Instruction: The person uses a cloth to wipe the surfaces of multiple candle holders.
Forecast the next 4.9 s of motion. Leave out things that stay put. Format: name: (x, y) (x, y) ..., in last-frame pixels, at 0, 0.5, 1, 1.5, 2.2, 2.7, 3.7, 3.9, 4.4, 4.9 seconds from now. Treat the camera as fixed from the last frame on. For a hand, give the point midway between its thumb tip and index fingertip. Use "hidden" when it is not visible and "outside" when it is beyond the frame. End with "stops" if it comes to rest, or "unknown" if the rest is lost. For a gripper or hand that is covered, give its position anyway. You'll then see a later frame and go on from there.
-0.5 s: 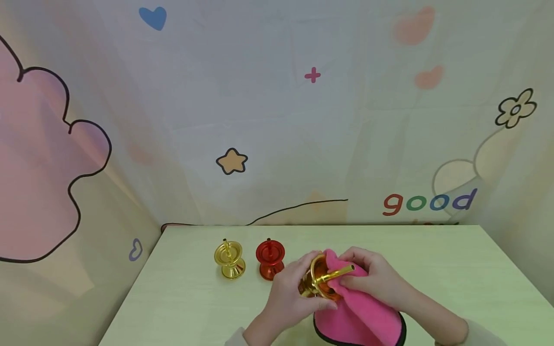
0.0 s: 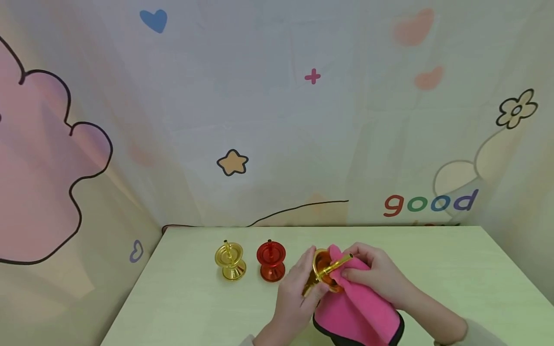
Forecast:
gold candle holder: (323, 273) (324, 292) (322, 275) (324, 298) (308, 272) (311, 273) (319, 289) (320, 284) stops
pink cloth with black edge: (358, 308) (371, 314) (359, 309) (372, 314) (359, 313) (351, 314) (360, 317) (362, 316) stops
left hand: (323, 261) (330, 271) (327, 264) (331, 277) (306, 253) (308, 254) stops
right hand: (338, 260) (339, 270) (339, 261) (341, 269) (340, 271) (335, 273) (344, 278) stops

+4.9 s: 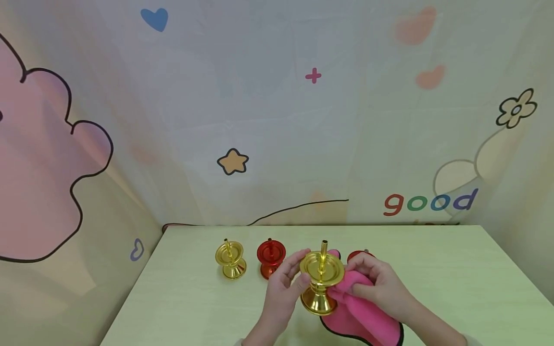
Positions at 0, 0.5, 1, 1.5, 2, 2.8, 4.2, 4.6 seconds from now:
gold candle holder: (321, 280) (322, 287) (322, 278) (322, 288) (324, 278) (329, 294) (320, 258) (316, 256)
pink cloth with black edge: (362, 309) (365, 311) (364, 307) (365, 312) (365, 308) (374, 317) (381, 321) (382, 322)
left hand: (311, 254) (315, 260) (311, 254) (314, 259) (314, 257) (327, 268) (319, 242) (316, 241)
right hand: (344, 273) (346, 277) (344, 270) (346, 276) (343, 272) (354, 282) (373, 297) (375, 298)

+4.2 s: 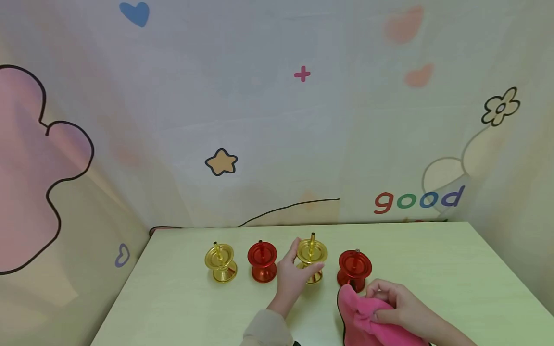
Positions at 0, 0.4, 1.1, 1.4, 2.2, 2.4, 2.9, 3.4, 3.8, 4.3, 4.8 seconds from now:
red candle holder: (354, 269) (354, 269) (354, 269) (354, 269) (354, 269) (354, 269) (354, 269) (356, 268) (358, 269) (357, 273) (367, 281)
pink cloth with black edge: (372, 321) (373, 321) (375, 323) (375, 322) (393, 317) (402, 313) (410, 305) (412, 304) (413, 305) (410, 297) (404, 291)
left hand: (311, 243) (308, 241) (306, 245) (306, 249) (319, 250) (330, 253) (344, 253) (351, 256) (353, 257) (353, 262) (363, 268)
right hand: (365, 297) (367, 298) (368, 298) (367, 299) (381, 286) (388, 280) (398, 266) (400, 264) (402, 265) (398, 257) (381, 254)

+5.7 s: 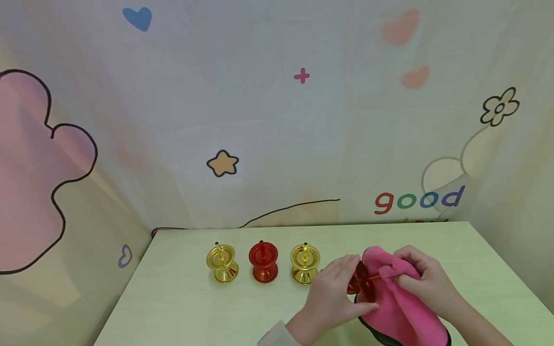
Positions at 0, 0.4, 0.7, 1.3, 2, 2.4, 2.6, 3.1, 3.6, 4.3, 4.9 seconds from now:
red candle holder: (358, 279) (352, 280) (347, 279) (344, 281) (344, 282) (350, 286) (346, 284) (350, 285) (342, 284) (336, 284) (334, 286)
pink cloth with black edge: (399, 302) (401, 291) (390, 286) (383, 289) (386, 307) (390, 311) (389, 312) (385, 313) (384, 313) (380, 313) (376, 313)
left hand: (366, 273) (356, 271) (352, 270) (354, 268) (354, 271) (357, 275) (354, 273) (355, 275) (352, 276) (347, 277) (344, 275)
right hand: (386, 261) (385, 258) (375, 265) (358, 281) (350, 274) (355, 274) (353, 276) (356, 274) (351, 278) (347, 279) (345, 280)

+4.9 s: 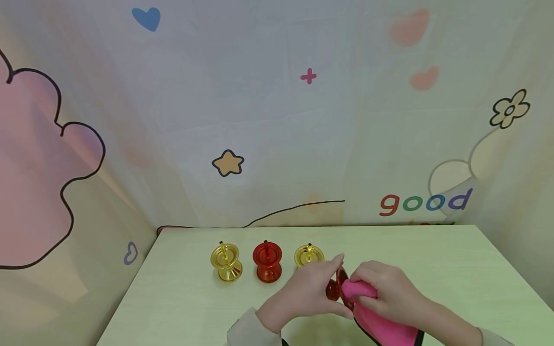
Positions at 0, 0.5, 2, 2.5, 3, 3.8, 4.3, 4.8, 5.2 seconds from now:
red candle holder: (339, 287) (343, 288) (336, 283) (334, 281) (329, 279) (333, 295) (333, 299) (333, 285) (333, 286)
pink cloth with black edge: (381, 316) (379, 315) (383, 300) (371, 306) (362, 305) (373, 310) (376, 313) (369, 305) (374, 307)
left hand: (348, 277) (349, 280) (341, 270) (343, 269) (336, 266) (337, 269) (335, 270) (331, 262) (339, 266)
right hand: (350, 282) (349, 279) (357, 252) (345, 262) (341, 267) (345, 271) (345, 272) (348, 265) (348, 266)

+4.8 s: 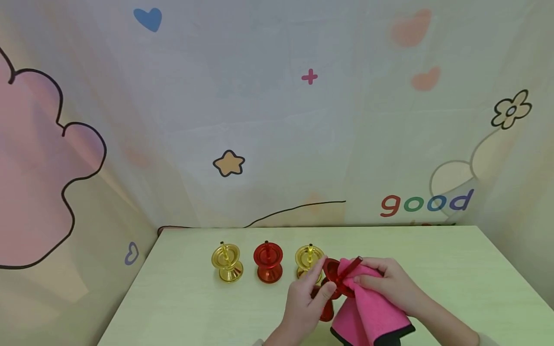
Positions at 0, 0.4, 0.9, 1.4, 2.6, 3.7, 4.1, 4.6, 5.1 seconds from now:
red candle holder: (334, 285) (334, 287) (333, 278) (335, 286) (333, 283) (333, 290) (323, 272) (321, 268) (323, 274)
pink cloth with black edge: (370, 306) (375, 308) (373, 302) (380, 307) (377, 306) (376, 301) (364, 300) (355, 308) (359, 309)
left hand: (332, 263) (340, 267) (334, 255) (341, 264) (337, 259) (332, 263) (314, 246) (313, 247) (317, 253)
right hand: (349, 266) (349, 267) (350, 257) (349, 263) (349, 264) (354, 258) (355, 255) (345, 267) (346, 265)

